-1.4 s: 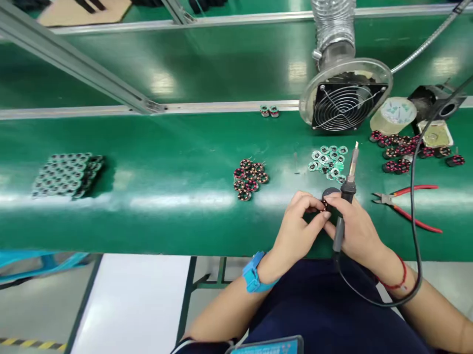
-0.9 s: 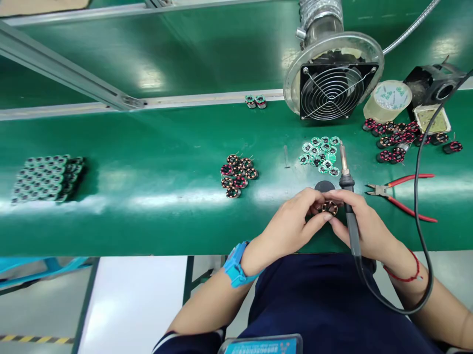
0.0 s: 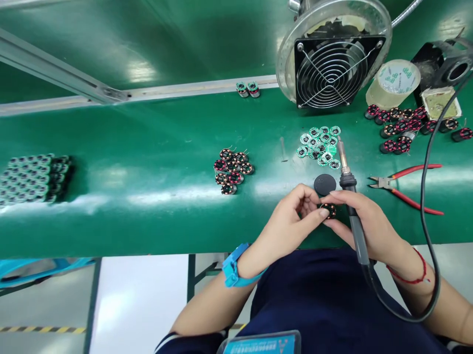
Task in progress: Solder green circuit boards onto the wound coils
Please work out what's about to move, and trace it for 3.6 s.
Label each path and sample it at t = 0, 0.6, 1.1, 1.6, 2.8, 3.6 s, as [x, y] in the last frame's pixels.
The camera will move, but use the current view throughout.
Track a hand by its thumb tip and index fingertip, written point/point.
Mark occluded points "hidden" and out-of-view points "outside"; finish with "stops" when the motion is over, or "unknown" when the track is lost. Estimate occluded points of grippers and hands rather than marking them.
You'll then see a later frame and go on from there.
soldering iron: [350, 195] [354, 194] [356, 175] [350, 170] [366, 170] [338, 177]
wound copper coil: [328, 210] [331, 207] [336, 183] [323, 185] [322, 186] [321, 188]
round green circuit board: hidden hidden hidden [301, 150] [339, 182] [323, 187]
left hand: [328, 211]/[318, 211] [324, 202]/[319, 209] [273, 182]/[266, 189] [299, 157]/[299, 150] [319, 192]/[325, 184] [313, 190]/[315, 192]
right hand: [328, 222]/[327, 200] [330, 218]/[331, 193] [336, 196]/[334, 172] [332, 191]/[330, 168] [337, 192]/[349, 164] [322, 195]/[317, 173]

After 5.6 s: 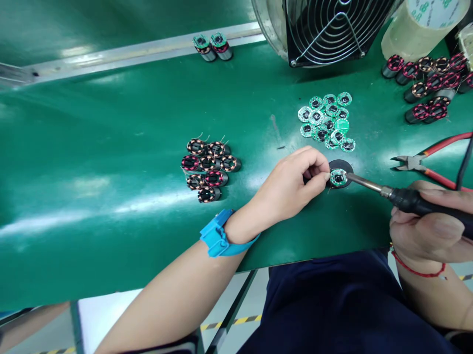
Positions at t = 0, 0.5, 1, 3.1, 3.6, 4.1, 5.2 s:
soldering iron: [410, 201] [408, 196] [405, 191] hidden [399, 200] hidden [358, 181]

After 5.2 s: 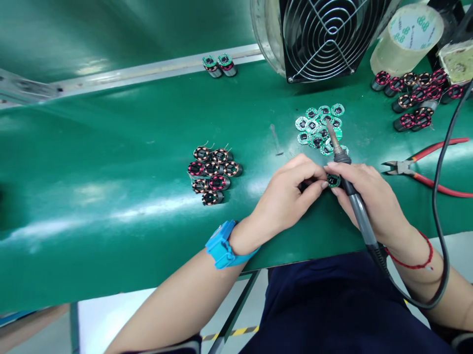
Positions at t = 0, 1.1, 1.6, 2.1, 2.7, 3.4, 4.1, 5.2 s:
soldering iron: [350, 185] [396, 179] [388, 197] [376, 186] [364, 175] [385, 173] [361, 179] [373, 179]
wound copper coil: [333, 182] [332, 182] [332, 182] [331, 182] [329, 180] [329, 174] [333, 188] [232, 76]
round green circuit board: [333, 180] [332, 180] [332, 181] [331, 180] [338, 180] [349, 181] [337, 188] [228, 69]
left hand: [321, 183]/[326, 188] [314, 180]/[321, 188] [315, 180]/[319, 188] [314, 180]/[318, 188] [325, 191]/[334, 177] [338, 186]/[339, 173] [340, 183]/[348, 178] [215, 154]/[206, 153]
right hand: [335, 190]/[325, 168] [379, 193]/[391, 159] [383, 212]/[379, 187] unknown

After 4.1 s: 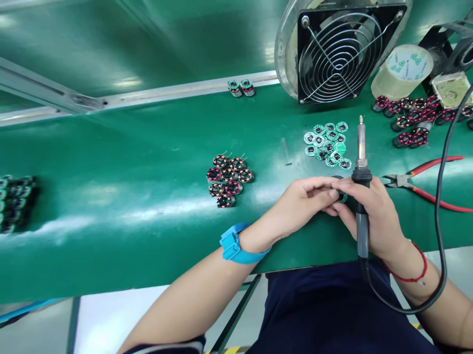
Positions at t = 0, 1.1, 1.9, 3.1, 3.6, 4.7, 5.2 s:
soldering iron: [362, 189] [374, 189] [368, 192] [357, 198] [360, 193] [371, 177] [385, 177]
wound copper coil: [336, 197] [251, 96] stops
round green circuit board: [341, 197] [249, 91] stops
wound copper coil: hidden hidden [276, 162] [338, 202] [339, 198] [334, 188] hidden
round green circuit board: hidden hidden hidden hidden hidden [307, 151] [340, 183]
left hand: [343, 192]/[350, 188] [231, 162]/[224, 160] [278, 168]/[279, 158] [337, 195]/[324, 202] [336, 198]/[320, 206] [306, 156]/[305, 153] [345, 188]/[341, 176]
right hand: [335, 203]/[332, 191] [346, 206]/[352, 179] [345, 203]/[344, 180] [337, 211]/[329, 193] [335, 206]/[332, 188] [349, 191]/[349, 165] [340, 203]/[361, 171]

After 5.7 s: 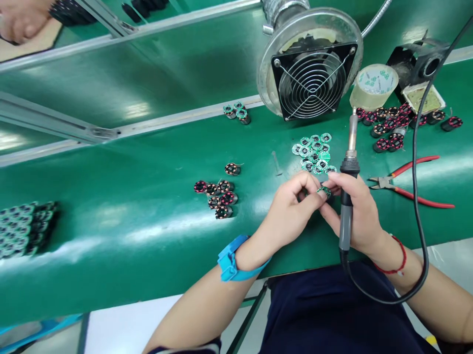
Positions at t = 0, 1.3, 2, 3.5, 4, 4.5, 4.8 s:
soldering iron: [349, 181] [335, 191] [335, 188] hidden hidden hidden [334, 191]
left hand: [323, 192]/[315, 199] [310, 194]/[313, 200] [315, 196]/[317, 199] [309, 194]/[312, 199] stops
right hand: [321, 200]/[327, 174] [322, 204]/[313, 182] [320, 206]/[314, 181] unknown

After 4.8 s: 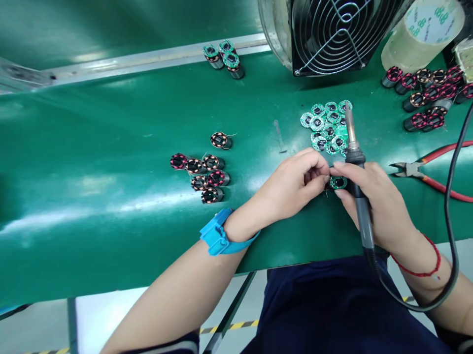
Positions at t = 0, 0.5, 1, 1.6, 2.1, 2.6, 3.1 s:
soldering iron: [358, 177] [361, 184] [366, 193] [394, 188] [401, 201] [409, 184] [358, 184]
left hand: [321, 177]/[325, 183] [328, 186]/[329, 191] [329, 181]/[327, 186] [319, 180]/[326, 187] stops
right hand: [339, 192]/[331, 163] [342, 192]/[336, 160] [348, 199]/[334, 181] [369, 195]/[390, 161] [391, 214]/[382, 190] [388, 198]/[411, 160] [338, 190]/[329, 169]

